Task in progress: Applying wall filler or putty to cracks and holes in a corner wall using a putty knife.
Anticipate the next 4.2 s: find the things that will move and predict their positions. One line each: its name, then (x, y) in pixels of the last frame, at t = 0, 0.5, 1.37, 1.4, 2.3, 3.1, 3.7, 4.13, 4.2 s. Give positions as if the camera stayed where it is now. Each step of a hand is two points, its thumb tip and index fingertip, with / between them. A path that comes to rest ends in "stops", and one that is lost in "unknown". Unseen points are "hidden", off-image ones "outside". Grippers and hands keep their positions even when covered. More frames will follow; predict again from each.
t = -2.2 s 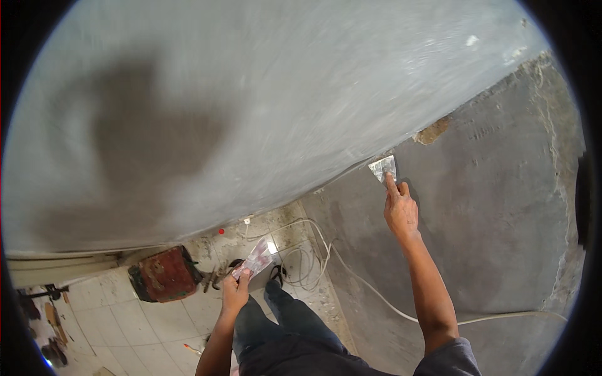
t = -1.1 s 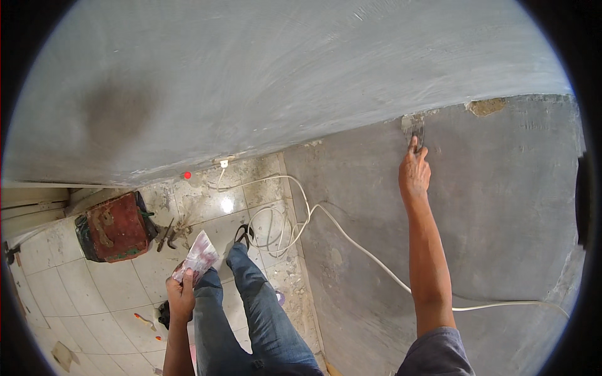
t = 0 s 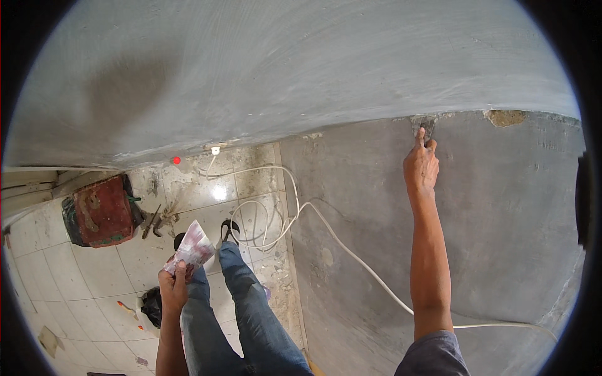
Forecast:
metal putty knife with wooden handle: (423, 135) (425, 136) (427, 138) (426, 136) (402, 156) (403, 139) (401, 137) (402, 132) (401, 132)
wide red plastic scraper: (191, 249) (203, 250) (208, 242) (209, 242) (205, 245) (211, 244) (218, 243) stops
left hand: (182, 263)/(189, 265) (193, 262)/(200, 264) (199, 256)/(205, 256) (199, 256)/(205, 256) (195, 256)/(202, 261) (200, 256)/(202, 263) (207, 254)/(209, 257) (213, 255)/(213, 261) (213, 255)/(214, 260)
right hand: (421, 153)/(424, 131) (423, 157)/(426, 133) (425, 158)/(426, 133) (426, 158)/(427, 132) (398, 161)/(415, 148) (400, 149)/(402, 140) (397, 148)/(397, 138) (400, 141)/(399, 131) (400, 142)/(398, 132)

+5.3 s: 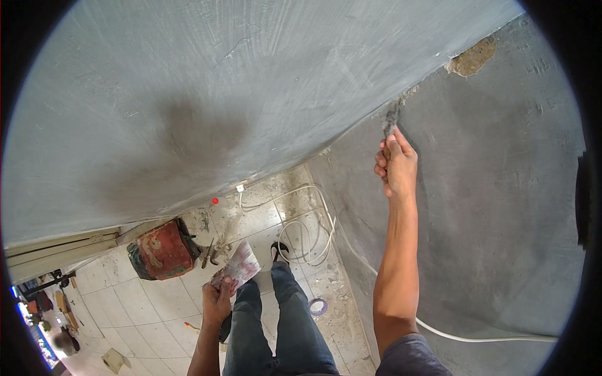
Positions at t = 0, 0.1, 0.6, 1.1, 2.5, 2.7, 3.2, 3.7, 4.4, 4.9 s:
metal putty knife with wooden handle: (389, 127) (392, 125) (395, 134) (401, 145) (369, 327) (365, 306) (353, 342) (350, 352) (296, 369) outside
wide red plastic scraper: (238, 268) (240, 267) (236, 267) (228, 272) (290, 343) (257, 317) (234, 309) (233, 352) (201, 357) (186, 351)
left hand: (228, 277)/(233, 278) (229, 276)/(234, 278) (225, 279)/(232, 283) (217, 283)/(224, 286) (257, 331)/(282, 310) (230, 306)/(247, 290) (200, 316)/(214, 304) (211, 365)/(222, 342) (183, 367)/(189, 351) (171, 351)/(183, 365)
right hand: (391, 139)/(393, 127) (390, 136)/(391, 125) (398, 146)/(397, 135) (400, 153)/(400, 141) (387, 323)/(374, 340) (386, 312)/(369, 312) (356, 350)/(350, 339) (361, 358)/(344, 346) (310, 375)/(290, 360) outside/(264, 374)

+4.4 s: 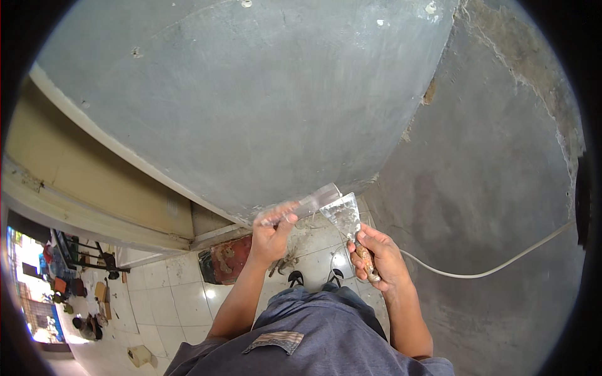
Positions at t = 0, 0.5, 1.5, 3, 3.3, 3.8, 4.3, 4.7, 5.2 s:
metal putty knife with wooden handle: (353, 233) (339, 247) (408, 67) (405, 4) (417, 21) (391, 102) (368, 225) (320, 321) (363, 294)
wide red plastic scraper: (306, 206) (291, 219) (222, 225) (248, 219) (250, 217) (258, 208) (290, 201) (275, 210) (272, 238)
left hand: (292, 214)/(300, 205) (273, 235)/(290, 220) (206, 228)/(210, 223) (229, 221)/(231, 216) (231, 218)/(233, 212) (240, 207)/(245, 201) (277, 186)/(285, 188) (272, 191)/(278, 197) (270, 226)/(275, 230)
right hand: (360, 234)/(349, 229) (349, 248)/(333, 241) (407, 74)/(409, 59) (412, 31)/(407, 3) (425, 45)/(413, 20) (394, 110)/(390, 95) (372, 233)/(371, 215) (319, 320)/(321, 317) (355, 296)/(363, 296)

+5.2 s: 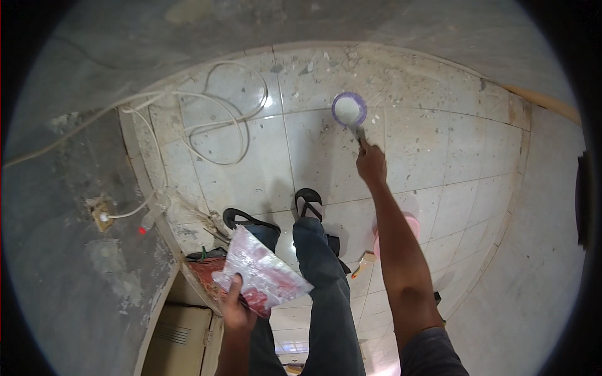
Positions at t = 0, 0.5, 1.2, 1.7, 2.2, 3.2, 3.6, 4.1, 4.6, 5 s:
metal putty knife with wooden handle: (361, 138) (348, 114) (341, 116) (332, 126) (317, 138) (305, 154) (300, 158) (311, 164) (434, 175) hidden
wide red plastic scraper: (260, 273) (278, 274) (280, 267) (285, 165) (290, 150) (277, 160) (276, 164) (272, 173) (296, 221) hidden
small purple bowl of putty: (349, 109) (349, 109) (349, 109) (322, 115) (304, 130) (293, 148) (286, 149) (294, 146) stops
left hand: (235, 278)/(239, 264) (257, 281)/(259, 276) (259, 273)/(260, 268) (279, 161)/(281, 164) (282, 142)/(285, 151) (272, 153)/(273, 163) (271, 157)/(272, 167) (263, 167)/(266, 175) (208, 222)/(228, 189) unknown
right hand: (361, 149)/(361, 139) (354, 119)/(353, 117) (347, 118)/(343, 119) (339, 130)/(335, 127) (325, 140)/(321, 136) (310, 155)/(306, 153) (307, 159)/(302, 157) (318, 162)/(310, 167) (442, 173)/(433, 148) unknown

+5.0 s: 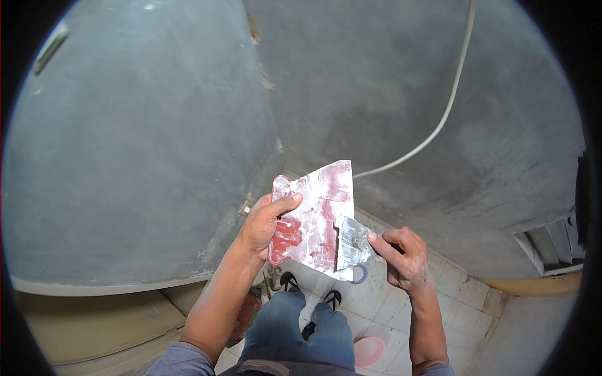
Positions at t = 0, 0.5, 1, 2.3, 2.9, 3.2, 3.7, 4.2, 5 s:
metal putty knife with wooden handle: (367, 245) (426, 254) (404, 233) (311, 9) outside (260, 3) outside outside outside
wide red plastic scraper: (313, 220) (347, 212) (366, 220) (233, 272) (233, 276) (227, 271) (247, 269) (240, 264) (242, 263)
left hand: (296, 194)/(308, 192) (328, 209)/(333, 201) (354, 235)/(360, 218) (219, 283)/(214, 277) (218, 287)/(213, 283) (211, 279)/(209, 274) (232, 277)/(230, 271) (226, 270)/(225, 266) (227, 269)/(227, 265)
right hand: (384, 252)/(369, 233) (431, 261)/(421, 256) (414, 229)/(403, 237) (318, 14)/(300, 12) (258, 5)/outside (267, 26)/outside outside outside outside

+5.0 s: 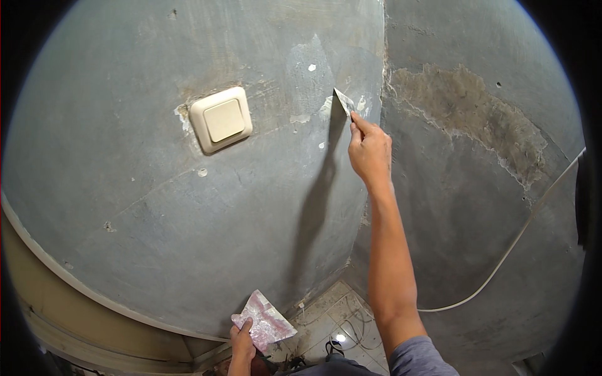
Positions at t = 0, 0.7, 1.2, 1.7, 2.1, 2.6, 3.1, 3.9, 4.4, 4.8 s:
metal putty knife with wooden handle: (350, 113) (355, 119) (327, 146) (333, 138) (351, 112) (364, 187) (378, 156) (351, 131) (364, 122) (372, 177)
wide red plastic scraper: (262, 321) (259, 321) (255, 326) (263, 322) (265, 318) (278, 308) (290, 297) (271, 310) (275, 313) (289, 294)
left hand: (249, 319)/(250, 317) (246, 320)/(247, 317) (243, 324)/(243, 322) (251, 320)/(252, 318) (251, 317)/(252, 315) (264, 306)/(265, 304) (274, 294)/(278, 289) (255, 308)/(258, 304) (259, 310)/(261, 307) (273, 291)/(276, 287)
right hand: (358, 129)/(356, 116) (357, 136)/(356, 124) (329, 164)/(332, 146) (340, 154)/(338, 143) (357, 126)/(356, 116) (374, 189)/(361, 184) (382, 160)/(375, 151) (351, 146)/(355, 130) (368, 136)/(367, 125) (383, 179)/(364, 178)

